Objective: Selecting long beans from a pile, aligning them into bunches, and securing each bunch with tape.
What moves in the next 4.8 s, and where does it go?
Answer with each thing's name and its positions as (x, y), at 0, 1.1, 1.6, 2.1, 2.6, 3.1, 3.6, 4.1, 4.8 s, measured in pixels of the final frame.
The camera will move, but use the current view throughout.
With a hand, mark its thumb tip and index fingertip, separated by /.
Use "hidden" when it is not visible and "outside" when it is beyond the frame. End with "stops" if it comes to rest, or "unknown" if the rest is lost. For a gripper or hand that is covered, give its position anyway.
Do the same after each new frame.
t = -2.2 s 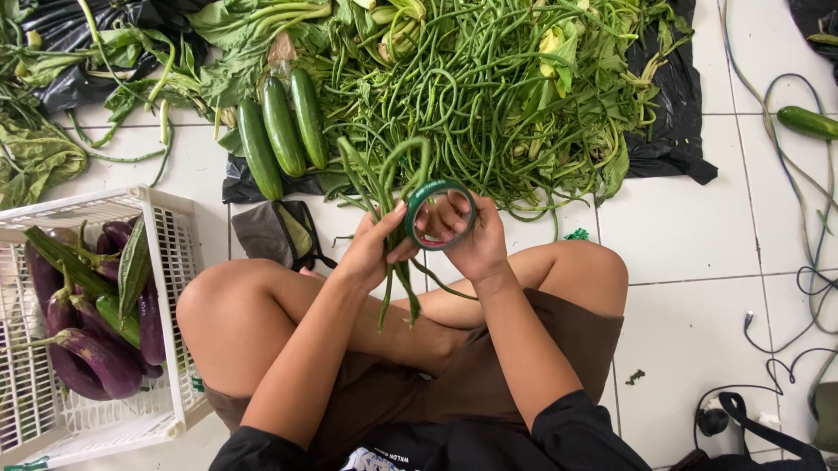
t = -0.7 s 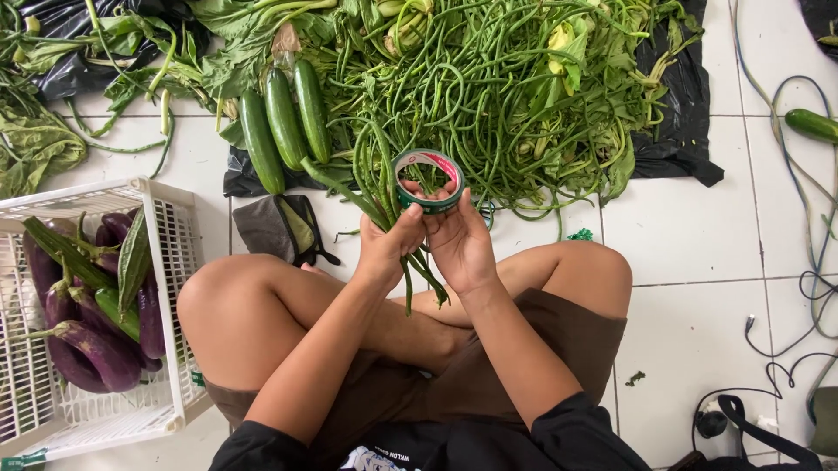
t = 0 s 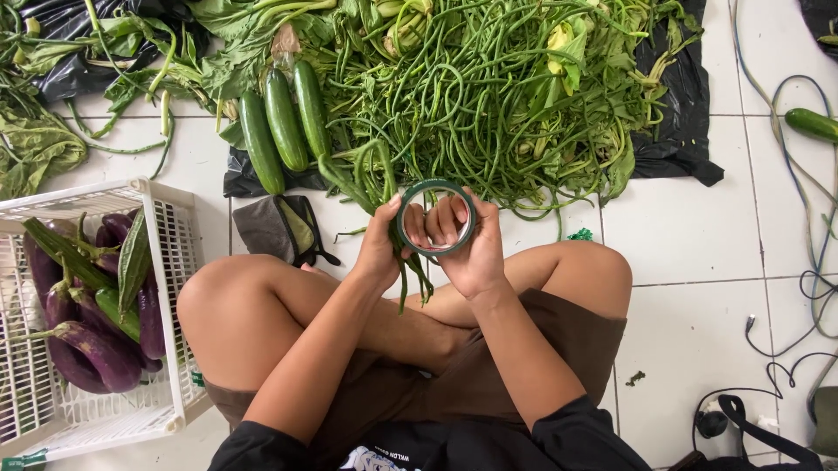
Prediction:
green tape roll: (436, 217) (434, 235) (423, 224) (414, 199) (416, 204) (417, 204) (415, 201) (414, 200) (406, 198)
left hand: (392, 198)/(413, 238) (397, 206)/(404, 234) (401, 213)/(401, 216) (401, 191)/(400, 218) (406, 189)/(394, 218) (412, 189)/(414, 215) (412, 201)/(428, 194) (413, 201)/(429, 191) (401, 202)/(413, 190)
right hand: (478, 195)/(468, 219) (474, 205)/(469, 227) (453, 193)/(443, 185) (418, 210)/(415, 216) (428, 202)/(415, 232) (434, 205)/(425, 233) (439, 213)/(429, 232) (439, 209)/(427, 231) (429, 213)/(409, 196)

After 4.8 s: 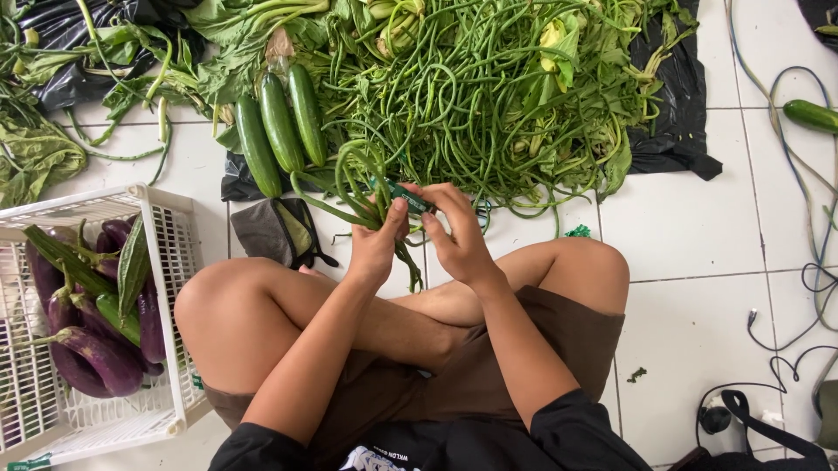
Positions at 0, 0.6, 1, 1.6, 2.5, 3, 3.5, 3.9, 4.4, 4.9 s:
green tape roll: (402, 198) (395, 191) (401, 191) (404, 193) (395, 197) (393, 200) (393, 208) (393, 214) (400, 180) (407, 172)
left hand: (397, 202)/(410, 189) (399, 196)/(411, 183) (418, 202)/(425, 186) (426, 208)/(430, 192) (395, 194)/(403, 194) (399, 193)/(406, 187) (404, 196)/(405, 198) (401, 193)/(401, 206) (408, 194)/(404, 201) (424, 206)/(413, 210)
right hand: (426, 212)/(405, 196) (435, 202)/(417, 195) (433, 200)/(417, 202) (438, 201)/(419, 207) (434, 205)/(422, 189) (418, 206)/(414, 199) (422, 202)/(422, 203) (421, 206)/(420, 212) (447, 192)/(441, 189) (448, 193)/(451, 178)

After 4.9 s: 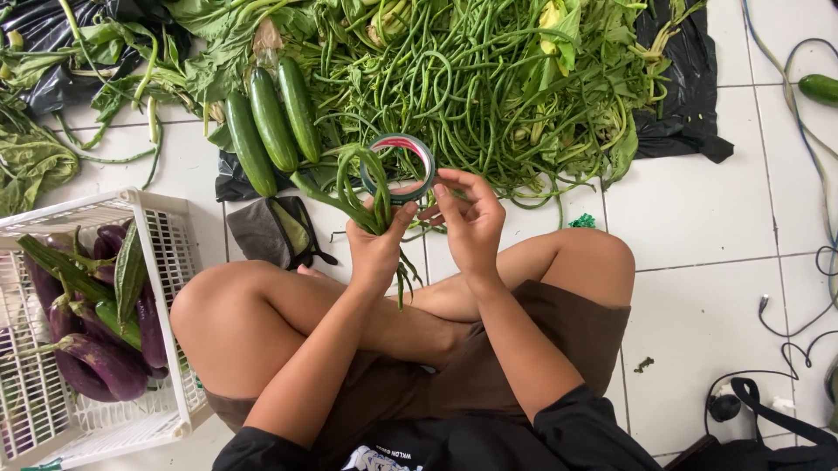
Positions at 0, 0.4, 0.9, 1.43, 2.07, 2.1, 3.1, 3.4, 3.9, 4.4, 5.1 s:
left hand: (417, 202)/(406, 207) (421, 206)/(412, 192) (420, 208)/(415, 197) (422, 210)/(417, 199) (422, 212)/(420, 201) (422, 212)/(419, 200) (421, 210)/(411, 197) (421, 210)/(412, 195) (428, 211)/(422, 200) (427, 212)/(420, 199) (414, 211)/(407, 210)
right hand: (441, 188)/(443, 173) (437, 190)/(438, 185) (437, 190)/(438, 185) (433, 191)/(433, 188) (436, 193)/(438, 193) (436, 192)/(439, 192) (437, 189)/(437, 179) (436, 190)/(437, 182) (439, 196)/(439, 191) (440, 197)/(440, 192) (438, 191)/(435, 179)

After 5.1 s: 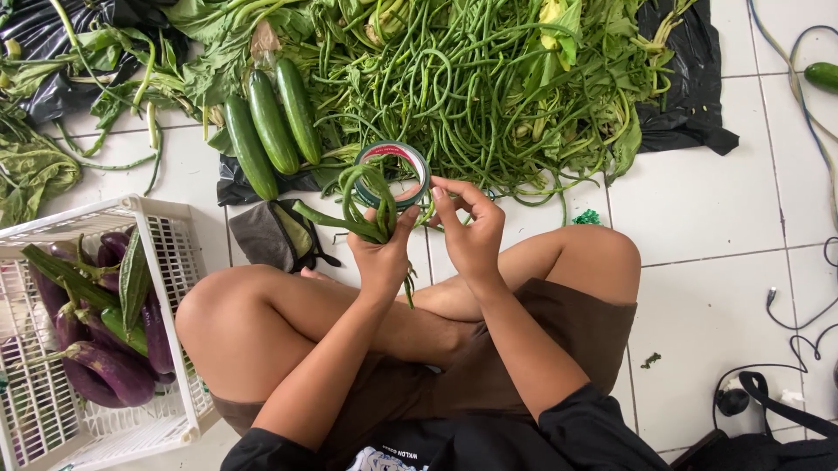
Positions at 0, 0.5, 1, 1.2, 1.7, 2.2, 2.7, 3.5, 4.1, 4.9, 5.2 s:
left hand: (413, 211)/(405, 210) (420, 211)/(412, 197) (426, 212)/(419, 201) (424, 212)/(418, 200) (402, 215)/(393, 201) (421, 210)/(413, 197) (426, 213)/(418, 198) (423, 216)/(414, 225) (406, 207)/(398, 210) (421, 212)/(415, 210) (425, 208)/(417, 207)
right hand: (435, 191)/(432, 178) (434, 190)/(432, 177) (437, 193)/(435, 188) (437, 195)/(434, 192) (440, 189)/(435, 184) (436, 193)/(435, 188) (439, 191)/(433, 193) (441, 201)/(437, 203) (428, 192)/(423, 180) (433, 192)/(430, 189) (434, 195)/(431, 193)

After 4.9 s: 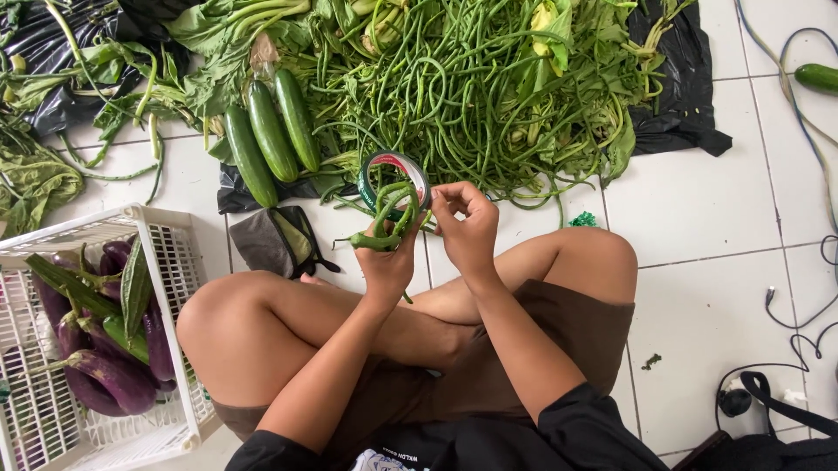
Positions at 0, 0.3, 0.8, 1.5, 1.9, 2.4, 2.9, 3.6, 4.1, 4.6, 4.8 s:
green tape roll: (394, 186) (396, 186) (393, 182) (395, 183) (361, 179) (371, 198) (444, 228) (406, 226) (413, 225) (419, 223) (422, 225)
bunch of long beans: (385, 233) (384, 231) (376, 224) (373, 226) (328, 219) (346, 234) (371, 207) (390, 196) (400, 197) (391, 208) (391, 209)
left hand: (423, 214)/(417, 212) (426, 210)/(419, 209) (411, 205)/(402, 233) (409, 204)/(400, 228) (323, 177)/(332, 197) (341, 180)/(353, 205) (398, 210)/(377, 193) (393, 214)/(387, 191) (402, 220)/(394, 199) (409, 224)/(401, 210) (411, 224)/(402, 211)
right hand: (434, 195)/(431, 192) (434, 198)/(432, 196) (442, 190)/(429, 192) (429, 195)/(427, 202) (443, 200)/(440, 207) (482, 221)/(481, 225) (459, 229)/(461, 236) (419, 211)/(417, 214) (417, 206)/(415, 209) (414, 197)/(414, 200) (413, 193)/(411, 196)

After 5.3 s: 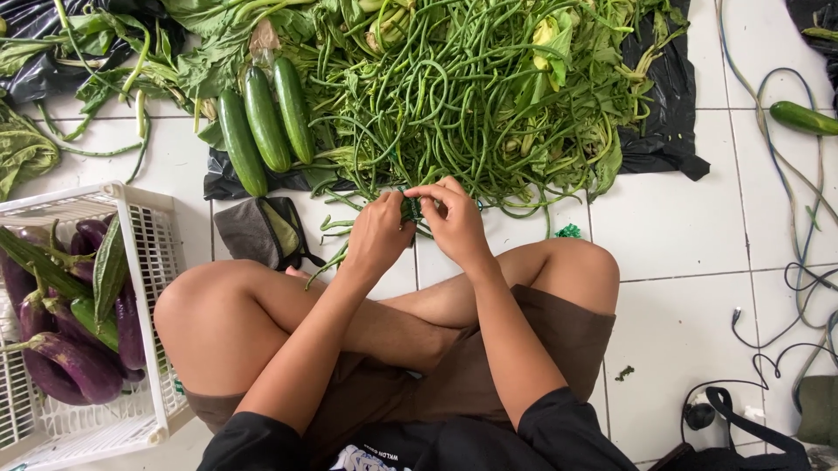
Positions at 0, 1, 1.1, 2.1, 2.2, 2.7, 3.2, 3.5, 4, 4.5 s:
green tape roll: (411, 212) (401, 211) (399, 205) (420, 221) (421, 224) (437, 189) (420, 167) (414, 187) (452, 218) (420, 202)
bunch of long beans: (393, 207) (391, 190) (389, 186) (405, 203) (414, 209) (407, 265) (402, 217) (380, 195) (371, 197) (380, 187)
left hand: (406, 226)/(398, 212) (400, 192)/(386, 195) (395, 186)/(384, 194) (411, 198)/(408, 220) (416, 204)/(414, 224) (439, 263)/(440, 259) (419, 217)/(401, 201) (397, 189)/(397, 198) (394, 176)/(388, 184) (388, 167)/(397, 191)
right hand: (424, 202)/(406, 193) (449, 184)/(444, 184) (438, 189)/(428, 187) (410, 203)/(412, 203) (420, 206)/(412, 206) (445, 165)/(423, 165) (437, 142)/(408, 159) (426, 186)/(407, 205) (477, 210)/(462, 251) (433, 215)/(430, 208)

